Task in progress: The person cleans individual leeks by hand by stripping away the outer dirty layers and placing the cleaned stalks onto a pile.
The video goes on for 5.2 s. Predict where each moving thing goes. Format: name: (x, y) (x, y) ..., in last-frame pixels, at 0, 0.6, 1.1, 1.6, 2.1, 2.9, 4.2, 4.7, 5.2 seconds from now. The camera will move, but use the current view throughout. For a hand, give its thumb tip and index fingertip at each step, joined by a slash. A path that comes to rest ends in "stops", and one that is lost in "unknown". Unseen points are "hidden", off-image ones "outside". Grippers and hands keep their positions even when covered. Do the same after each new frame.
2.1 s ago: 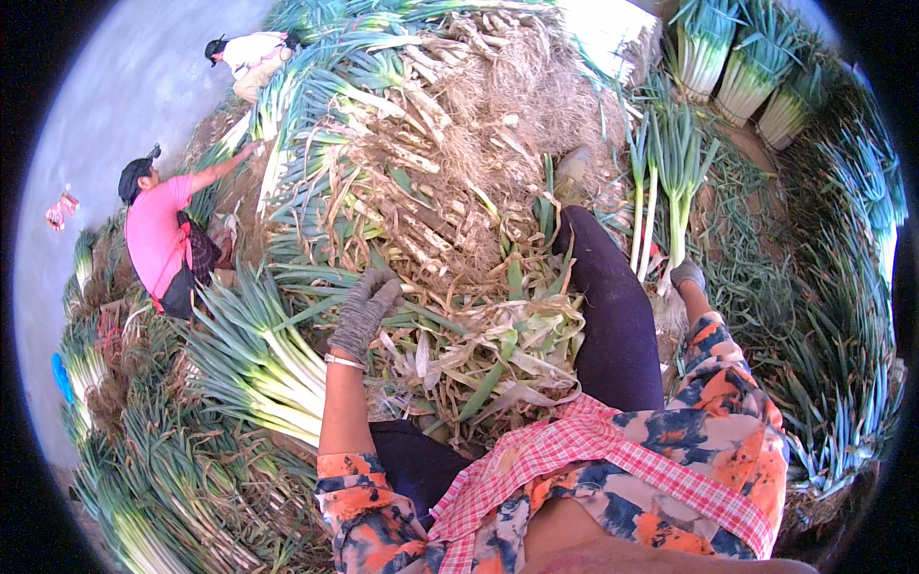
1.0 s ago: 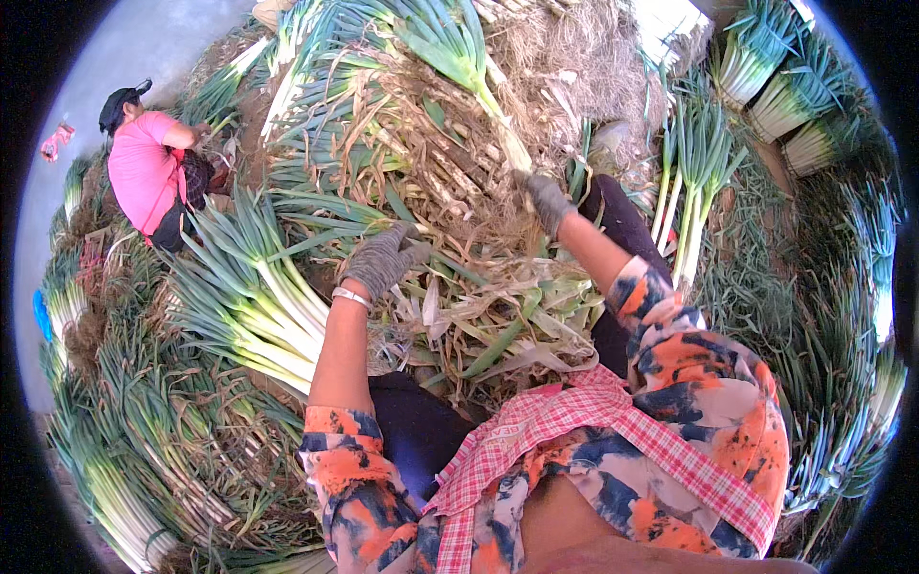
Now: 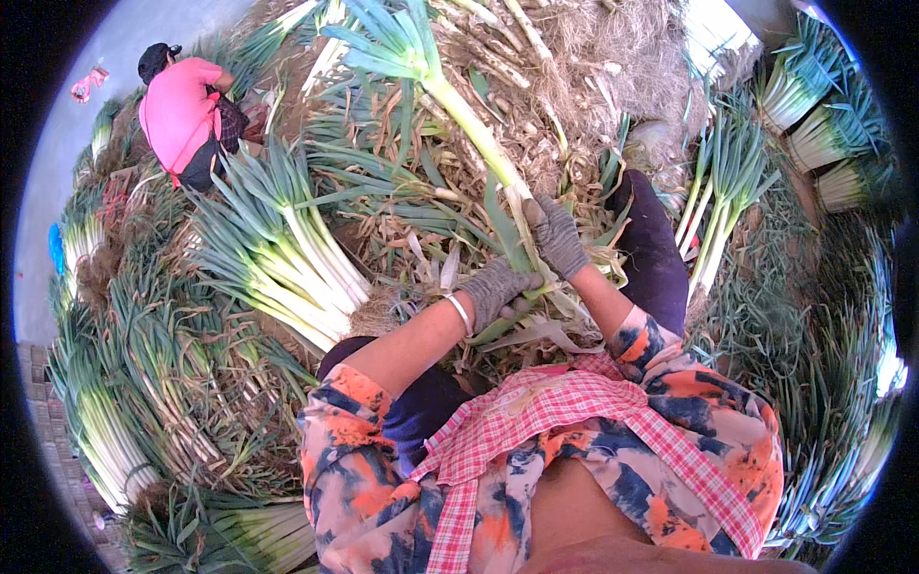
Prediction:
thick leek with green leaves: (462, 115) (402, 185) (390, 186) (359, 212) (345, 216) (352, 200) (359, 214) (356, 181) (392, 188)
left hand: (541, 278)/(535, 266) (324, 155)/(354, 149) (297, 163)/(340, 150) (248, 189)/(283, 184) (238, 200)/(267, 193) (276, 183)/(291, 178) (240, 175)/(277, 157) (284, 170)/(327, 153) (371, 142)/(374, 141)
right hand: (526, 206)/(529, 199) (457, 191)/(464, 176) (447, 192)/(452, 182) (561, 274)/(561, 271) (524, 274)/(521, 267) (464, 234)/(469, 225) (495, 213)/(480, 212) (464, 260)/(471, 228) (479, 297)/(483, 285)

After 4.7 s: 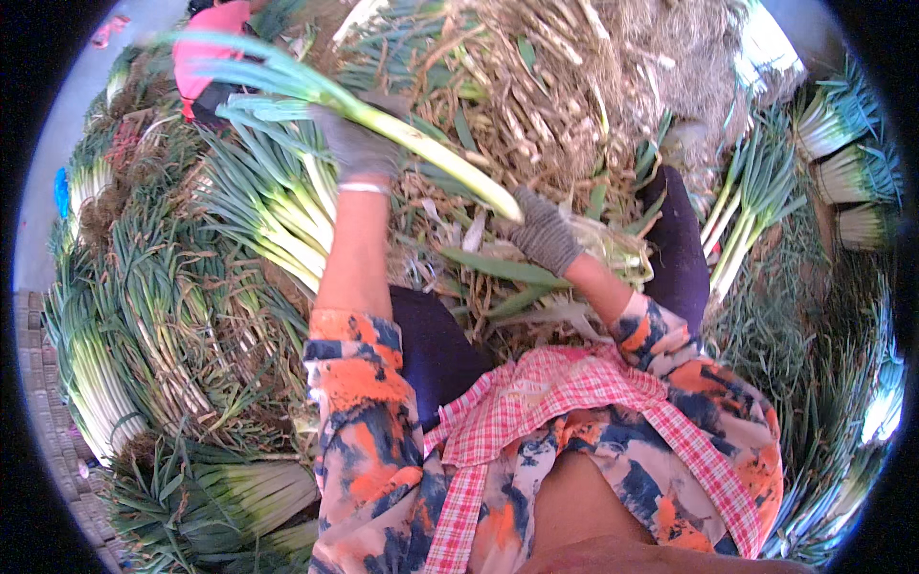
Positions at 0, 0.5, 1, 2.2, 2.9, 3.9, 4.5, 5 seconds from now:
thick leek with green leaves: (391, 129) (430, 141) (320, 139) (294, 138) (218, 191) (289, 227) (287, 222) (267, 211)
left hand: (313, 109)/(363, 96) (414, 90)/(416, 90) (294, 85)/(289, 83) (304, 230)/(278, 205) (255, 221)/(228, 209) (298, 246)/(298, 250) (283, 252)/(277, 251) (300, 235)/(283, 232)
right hand: (495, 227)/(506, 195) (507, 267)/(511, 256) (491, 290)/(494, 266) (506, 300)/(505, 285) (500, 301)/(499, 287) (426, 273)/(423, 260) (311, 255)/(307, 221) (271, 235)/(260, 189)

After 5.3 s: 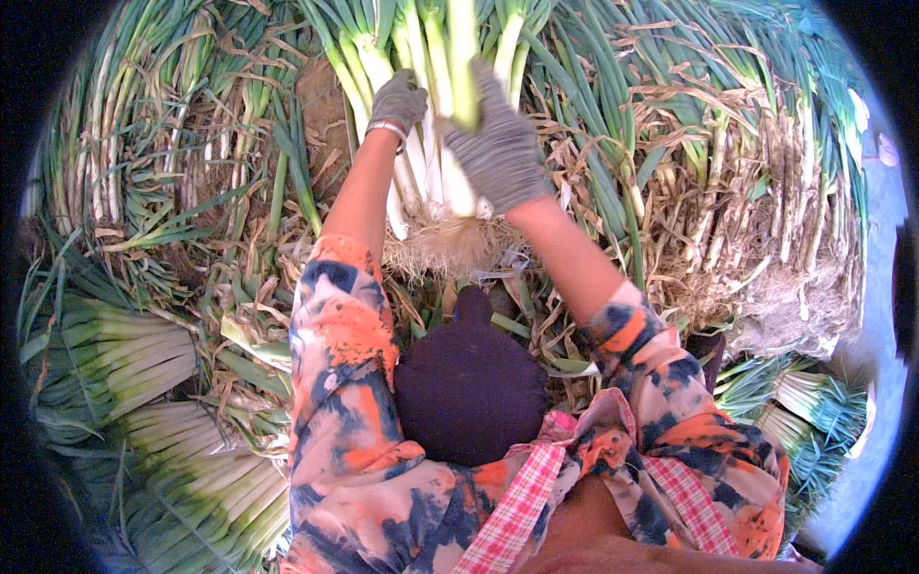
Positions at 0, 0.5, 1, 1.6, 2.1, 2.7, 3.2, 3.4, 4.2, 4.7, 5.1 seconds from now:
thick leek with green leaves: (464, 65) (430, 63) hidden hidden hidden hidden hidden hidden hidden hidden hidden
long leek with green leaves: hidden hidden (809, 183) (809, 183) (813, 211) (769, 266) (730, 236) (711, 219) (691, 193) (672, 178) (629, 178)
left hand: (428, 88)/(415, 76) (446, 96)/(424, 73) (447, 92)/(414, 75) (458, 104)/(418, 78) (449, 104)/(422, 75) (799, 225)/(772, 194) (778, 198)/(769, 178) (756, 181)/(737, 156) (750, 159)/(737, 136) (671, 48)/(649, 38) (586, 6)/(577, 16)
right hand: (450, 122)/(485, 69) (429, 179)/(442, 146) (519, 284)/(523, 251) (741, 246)/(749, 237) (775, 256)/(769, 242) (680, 370)/(705, 343) (715, 300)/(724, 277) (652, 356)/(653, 333) (641, 335)/(642, 325) (662, 362)/(687, 326) (661, 371)/(667, 360)

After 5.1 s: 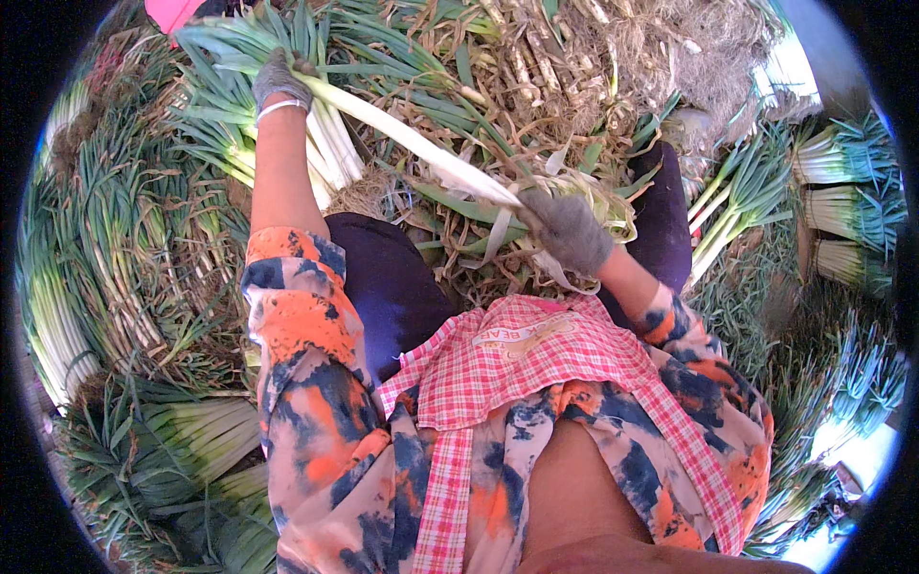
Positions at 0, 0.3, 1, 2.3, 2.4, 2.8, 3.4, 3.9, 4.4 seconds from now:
long leek with green leaves: (359, 109) (335, 116) (243, 51) hidden hidden hidden hidden hidden hidden
left hand: (279, 47)/(286, 54) (267, 72)/(276, 73) (146, 87)/(161, 70) (351, 159)/(317, 151) (340, 167)/(310, 156) (331, 180)/(313, 162) (515, 2)/(497, 5) outside (572, 72)/(548, 75)
right hand: (517, 214)/(522, 201) (581, 294)/(583, 270) (318, 111)/(309, 62) (575, 56)/(565, 41) outside outside (637, 146)/(631, 141) (639, 150)/(631, 129) (615, 116)/(605, 106)

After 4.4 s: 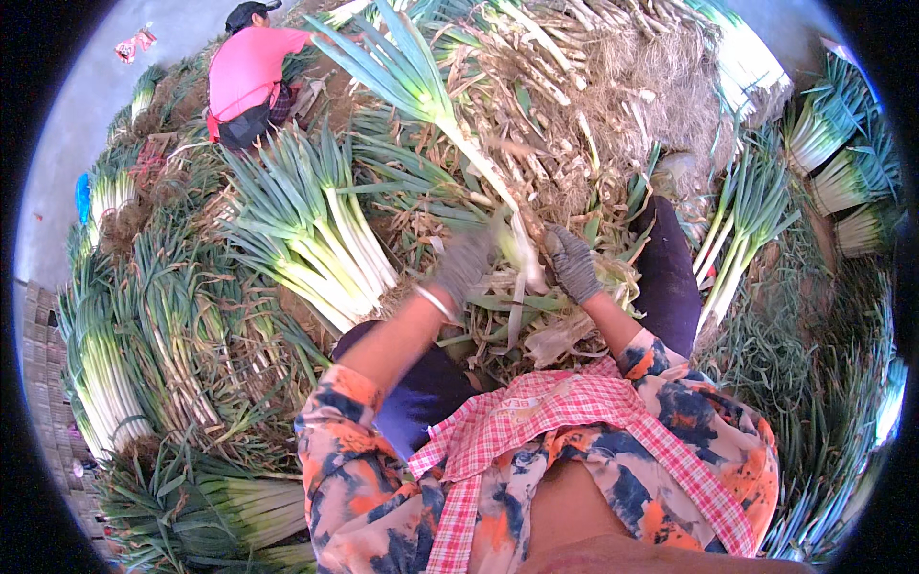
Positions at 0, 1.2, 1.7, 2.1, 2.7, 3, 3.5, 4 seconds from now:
leek with brown outer skin: (462, 141) (377, 189) (407, 188) (408, 192) (415, 181) (419, 186) (394, 201) (365, 223)
left hand: (493, 220)/(489, 215) (351, 152)/(350, 150) (393, 148)/(388, 146) (386, 158)/(391, 154) (411, 144)/(407, 158) (385, 146)/(387, 161) (359, 150)/(362, 165) (275, 174)/(289, 180)
right hand: (549, 239)/(547, 229) (540, 300)/(530, 274) (418, 215)/(416, 176) (427, 211)/(423, 175) (438, 194)/(440, 178) (441, 254)/(443, 242) (473, 257)/(470, 251) (579, 343)/(574, 338)

